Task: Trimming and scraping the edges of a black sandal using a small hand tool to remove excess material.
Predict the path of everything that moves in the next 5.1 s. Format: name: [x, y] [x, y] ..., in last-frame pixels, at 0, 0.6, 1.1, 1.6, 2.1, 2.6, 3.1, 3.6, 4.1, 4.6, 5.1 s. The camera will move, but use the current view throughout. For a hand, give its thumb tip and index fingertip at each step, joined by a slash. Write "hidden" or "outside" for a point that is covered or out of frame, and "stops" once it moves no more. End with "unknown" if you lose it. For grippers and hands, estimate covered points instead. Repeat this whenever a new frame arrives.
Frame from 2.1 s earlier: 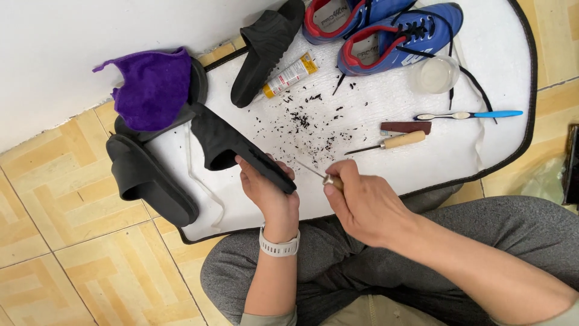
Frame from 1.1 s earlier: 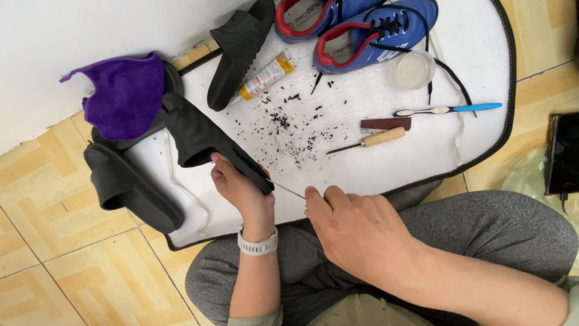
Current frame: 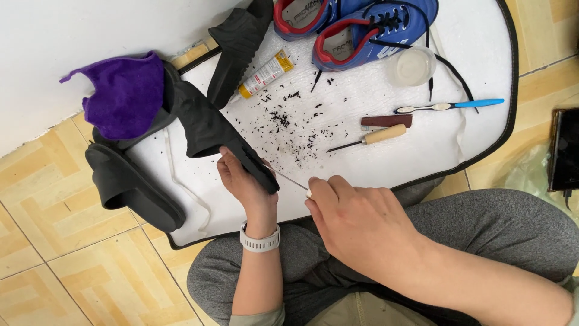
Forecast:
black slide sandal: [221, 134] [229, 139] [233, 146] [221, 148] [226, 140] [237, 137] [229, 140] [243, 144] [234, 143] [247, 142] [250, 142]
thin metal tool with long wooden handle: [310, 193] [300, 195] [291, 209] [292, 205] [304, 200] [304, 189] [303, 201] [300, 199] [295, 188] [296, 186] [304, 191]
left hand: [221, 150]/[238, 162] [229, 157]/[246, 170] [239, 159]/[261, 159] [224, 163]/[258, 158] [228, 151]/[245, 156] [237, 150]/[250, 155] [235, 155]/[249, 157] [247, 159]/[265, 158] [234, 156]/[267, 157] [255, 159]/[271, 156] [254, 161]/[265, 157]
right hand: [311, 202]/[322, 197] [297, 205]/[308, 196] [292, 200]/[277, 207] [294, 209]/[295, 207] [300, 207]/[306, 207] [299, 193]/[303, 190] [298, 207]/[302, 200] [298, 206]/[305, 194] [299, 192]/[297, 196] [301, 187]/[301, 202] [307, 194]/[310, 192]

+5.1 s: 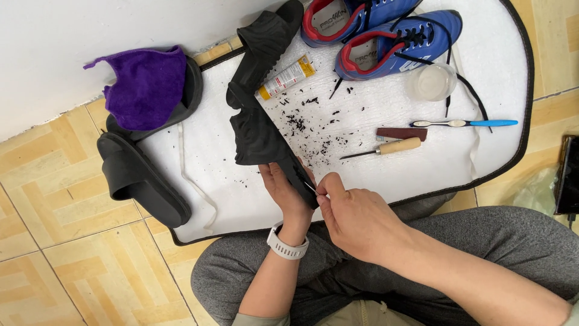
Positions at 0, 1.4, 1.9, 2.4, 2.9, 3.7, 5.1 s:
black slide sandal: [267, 143] [285, 136] [290, 126] [315, 135] [282, 137] [266, 137] [267, 142]
thin metal tool with long wooden handle: [320, 196] [324, 178] [339, 192] [377, 208] [320, 192] [317, 193] [318, 198]
left hand: [270, 162]/[280, 158] [279, 154]/[287, 161] [279, 145]/[282, 137] [293, 149]/[294, 132] [281, 150]/[297, 153] [267, 152]/[277, 157] [266, 154]/[277, 162]
right hand: [324, 199]/[326, 197] [331, 183]/[333, 183] [336, 186]/[327, 195] [354, 190]/[337, 199] [327, 197]/[326, 194] [323, 198]/[327, 203] [323, 201]/[331, 211]

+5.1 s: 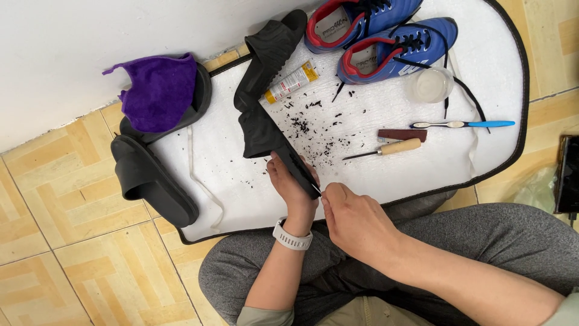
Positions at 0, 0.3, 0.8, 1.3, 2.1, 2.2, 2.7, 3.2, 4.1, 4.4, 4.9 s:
black slide sandal: [273, 142] [275, 143] [284, 150] [272, 148] [271, 145] [269, 144] [274, 143] [272, 141] stops
thin metal tool with long wooden handle: [322, 196] [321, 188] [314, 185] [316, 187] [344, 204] [348, 206] [322, 187] [323, 188] [324, 187] stops
left hand: [272, 154]/[283, 162] [274, 154]/[286, 162] [286, 160]/[299, 169] [273, 158]/[292, 164] [276, 164]/[267, 151] [274, 167]/[265, 153] [273, 158]/[284, 164] stops
right hand: [327, 198]/[335, 208] [327, 196]/[331, 207] [322, 193]/[324, 201] [332, 206]/[319, 185] [333, 197]/[327, 198] [335, 198]/[328, 199] [330, 192]/[326, 198] [329, 192]/[324, 196] [327, 191]/[325, 191] stops

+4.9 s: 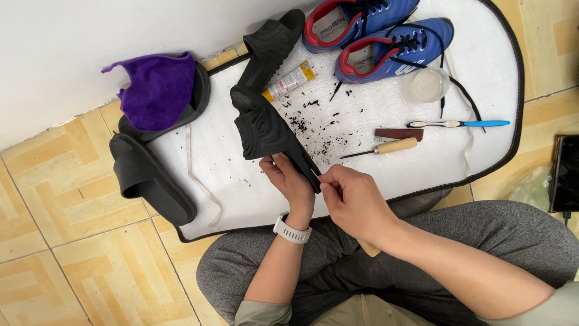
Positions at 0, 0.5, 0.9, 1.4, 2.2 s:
black slide sandal: [273, 137] [277, 133] [284, 134] [288, 132] [249, 130]
thin metal tool with long wooden handle: [323, 182] [319, 187] [320, 179] [323, 174] [358, 150]
left hand: [273, 155]/[280, 161] [275, 145]/[287, 154] [280, 154]/[290, 162] [281, 148]/[291, 157] [244, 142]/[256, 151]
right hand: [326, 187]/[322, 187] [325, 193]/[323, 196] [325, 186]/[324, 188] [330, 179]/[327, 176] [365, 152]/[342, 141]

